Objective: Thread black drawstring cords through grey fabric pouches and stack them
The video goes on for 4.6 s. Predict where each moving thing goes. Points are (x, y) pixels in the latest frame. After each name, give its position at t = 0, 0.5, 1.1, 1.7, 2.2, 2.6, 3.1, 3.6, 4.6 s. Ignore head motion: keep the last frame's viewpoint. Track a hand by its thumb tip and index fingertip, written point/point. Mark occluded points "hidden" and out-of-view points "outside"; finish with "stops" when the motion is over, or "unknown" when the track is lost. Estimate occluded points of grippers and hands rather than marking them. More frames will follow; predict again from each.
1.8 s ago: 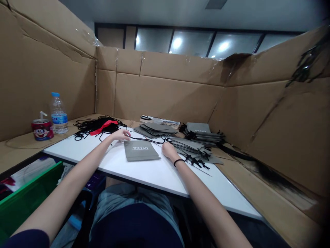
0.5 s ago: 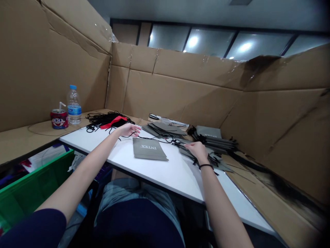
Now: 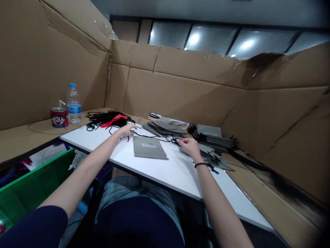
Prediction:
left hand: (134, 134)/(138, 130) (128, 139)/(127, 137) (140, 134)/(141, 132) (141, 136)/(144, 133) (141, 136)/(143, 133) (140, 136)/(143, 133) (141, 137)/(145, 134) (139, 137)/(144, 134) (141, 141)/(143, 140)
right hand: (177, 140)/(181, 147) (176, 141)/(180, 147) (170, 141)/(173, 145) (166, 142)/(169, 146) (167, 142)/(169, 146) (167, 142)/(169, 147) (166, 143)/(168, 148) (167, 143)/(169, 147) (178, 139)/(181, 145)

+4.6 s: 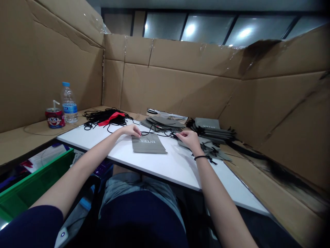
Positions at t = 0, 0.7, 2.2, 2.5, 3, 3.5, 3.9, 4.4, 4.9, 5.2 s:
grey INTEX fabric pouch: (148, 143) (141, 143) (129, 143) stops
black drawstring cord: (156, 133) (157, 133) (145, 138) (146, 137) (146, 138) (153, 140) stops
left hand: (139, 138)/(141, 136) (143, 148)/(149, 146) (139, 155)/(143, 155) stops
right hand: (176, 134)/(179, 138) (180, 133)/(187, 141) (172, 149)/(179, 154) (172, 150)/(178, 154) (173, 150)/(184, 155) stops

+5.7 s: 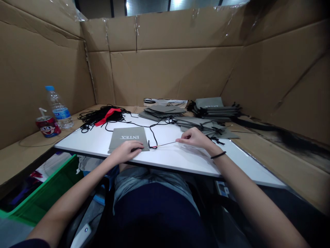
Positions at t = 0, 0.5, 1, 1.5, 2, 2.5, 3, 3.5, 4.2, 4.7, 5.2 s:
right hand: (175, 140)/(188, 144) (176, 140)/(189, 144) (175, 141)/(189, 144) (175, 140)/(189, 145) (175, 141)/(189, 145) (175, 141)/(190, 144) (175, 142)/(189, 145) (174, 143)/(187, 144) (172, 142)/(184, 146) (171, 142)/(181, 147) (171, 142)/(180, 147)

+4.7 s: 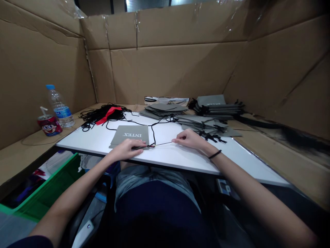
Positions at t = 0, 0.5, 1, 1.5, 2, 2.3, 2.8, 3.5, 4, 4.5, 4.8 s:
left hand: (143, 151)/(148, 146) (143, 151)/(150, 147) (143, 151)/(148, 147) (139, 150)/(146, 148) (141, 147)/(144, 148) (141, 144)/(143, 144) (140, 142)/(143, 140) stops

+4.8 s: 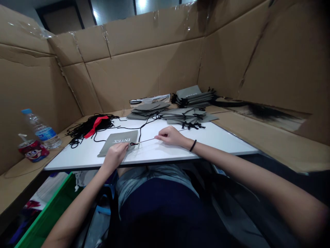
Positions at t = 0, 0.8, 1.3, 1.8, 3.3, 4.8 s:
long thin threading needle: (155, 138) (158, 138) (158, 138) (159, 136) (160, 139) (164, 138)
right hand: (155, 136)/(166, 140) (154, 138)/(164, 142) (153, 138)/(163, 142) (155, 137)/(164, 140) (151, 141)/(161, 144) (152, 144)/(161, 144)

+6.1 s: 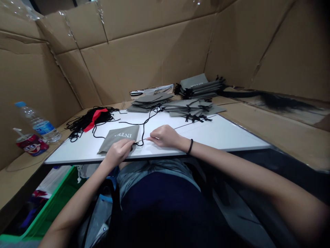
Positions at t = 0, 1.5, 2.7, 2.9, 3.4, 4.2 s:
grey INTEX fabric pouch: (120, 138) (127, 136) (134, 131) (135, 130) (136, 130) (131, 131)
black drawstring cord: (143, 130) (147, 126) (151, 125) (151, 125) (151, 120) (149, 124)
long thin threading needle: (167, 132) (174, 140) (177, 139) (177, 139) (172, 139) (172, 139)
left hand: (131, 145)/(136, 143) (136, 146)/(137, 145) (113, 139)/(116, 143) (114, 138)/(116, 143) (115, 138)/(117, 144) (138, 142)/(143, 142)
right hand: (147, 139)/(156, 141) (160, 142)/(172, 147) (166, 138)/(176, 146) (166, 138)/(175, 146) (161, 138)/(170, 147) (161, 139)/(163, 142)

